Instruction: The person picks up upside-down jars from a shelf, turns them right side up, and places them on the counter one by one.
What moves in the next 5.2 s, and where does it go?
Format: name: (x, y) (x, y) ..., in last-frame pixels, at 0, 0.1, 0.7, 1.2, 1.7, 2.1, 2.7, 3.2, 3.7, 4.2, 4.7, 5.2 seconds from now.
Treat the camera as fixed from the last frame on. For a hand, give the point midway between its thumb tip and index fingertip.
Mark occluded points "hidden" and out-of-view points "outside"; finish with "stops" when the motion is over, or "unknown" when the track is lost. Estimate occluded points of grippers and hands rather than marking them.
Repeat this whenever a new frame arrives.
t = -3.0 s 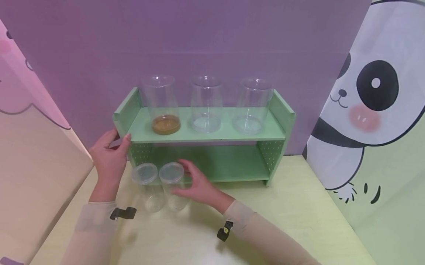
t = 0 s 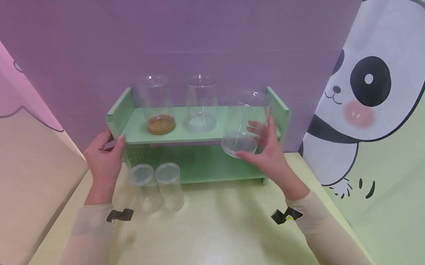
clear plastic jar with clear lid: (246, 124) (245, 128) (229, 155) (220, 173) (218, 178) (218, 181) (215, 186) (214, 186) (210, 182) (217, 185) (216, 184) (222, 194)
left hand: (118, 131) (117, 131) (118, 131) (117, 131) (117, 131) (139, 144) (208, 169) (211, 171) (196, 169) (189, 181) (192, 190) (210, 207)
right hand: (245, 130) (244, 134) (227, 161) (220, 177) (219, 181) (218, 184) (214, 189) (213, 191) (220, 189) (230, 182) (232, 172) (220, 180)

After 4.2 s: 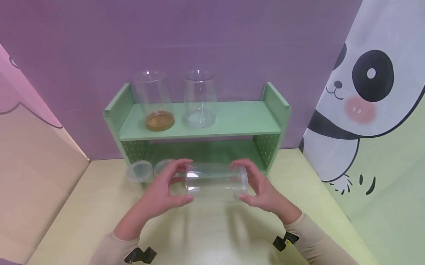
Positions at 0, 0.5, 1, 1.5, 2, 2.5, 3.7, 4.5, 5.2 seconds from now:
clear plastic jar with clear lid: (216, 182) (215, 181) (221, 190) (220, 192) (223, 191) (223, 189) (221, 186) (204, 183) (196, 186)
left hand: (188, 178) (191, 187) (209, 204) (214, 200) (203, 194) (132, 150) (117, 126) stops
right hand: (229, 178) (231, 169) (219, 176) (218, 179) (220, 176) (220, 176) (218, 172) (200, 172) (192, 176)

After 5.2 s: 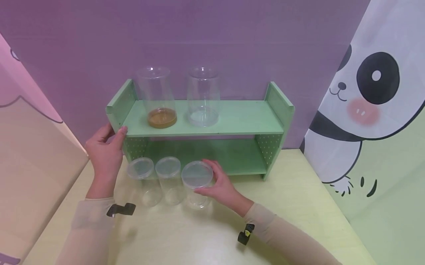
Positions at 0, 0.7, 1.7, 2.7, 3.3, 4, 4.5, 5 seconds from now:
clear plastic jar with clear lid: (203, 96) (203, 96) (203, 96) (204, 96) (204, 98) (213, 106) (220, 131) (226, 154)
right hand: (193, 174) (193, 175) (213, 121) (203, 105) (203, 109) (209, 118) (215, 145) (221, 165)

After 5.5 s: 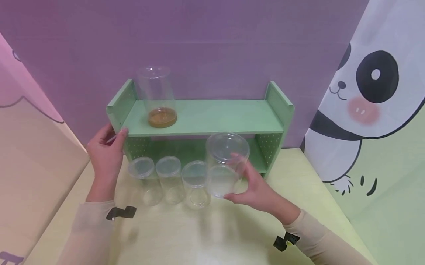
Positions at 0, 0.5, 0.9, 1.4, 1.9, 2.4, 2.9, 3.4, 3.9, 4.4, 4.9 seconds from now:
clear plastic jar with clear lid: (226, 166) (222, 172) (220, 176) (218, 179) (214, 178) (217, 174) (220, 177) (216, 177) (224, 177) (227, 183) (226, 185)
left hand: (117, 124) (160, 147) (198, 159) (212, 164) (203, 161) (191, 166) (190, 173) (186, 176) (195, 187) (209, 200) (216, 200)
right hand: (221, 174) (219, 180) (217, 183) (215, 186) (218, 185) (229, 175) (233, 169) (233, 173) (238, 163) (231, 163) (225, 169)

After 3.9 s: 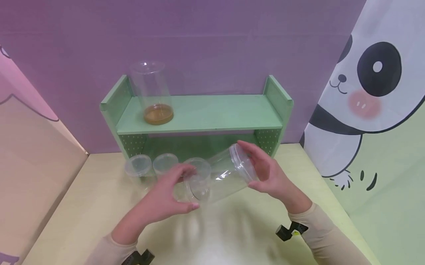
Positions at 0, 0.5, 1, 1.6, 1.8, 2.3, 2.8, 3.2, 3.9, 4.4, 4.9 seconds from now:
clear plastic jar with clear lid: (222, 174) (225, 181) (224, 183) (228, 184) (232, 183) (235, 181) (235, 179) (232, 177) (226, 176) stops
left hand: (193, 185) (207, 198) (215, 198) (191, 177) (156, 150) (113, 130) (113, 121) stops
right hand: (235, 160) (228, 161) (222, 166) (225, 169) (228, 168) (231, 166) (232, 164) (228, 162) (221, 164) (219, 166) (219, 167)

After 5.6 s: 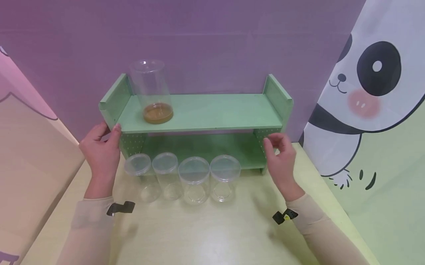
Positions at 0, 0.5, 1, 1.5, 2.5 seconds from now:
left hand: (114, 122) (114, 123) (113, 122) (125, 123) (148, 102)
right hand: (259, 138) (277, 118) stops

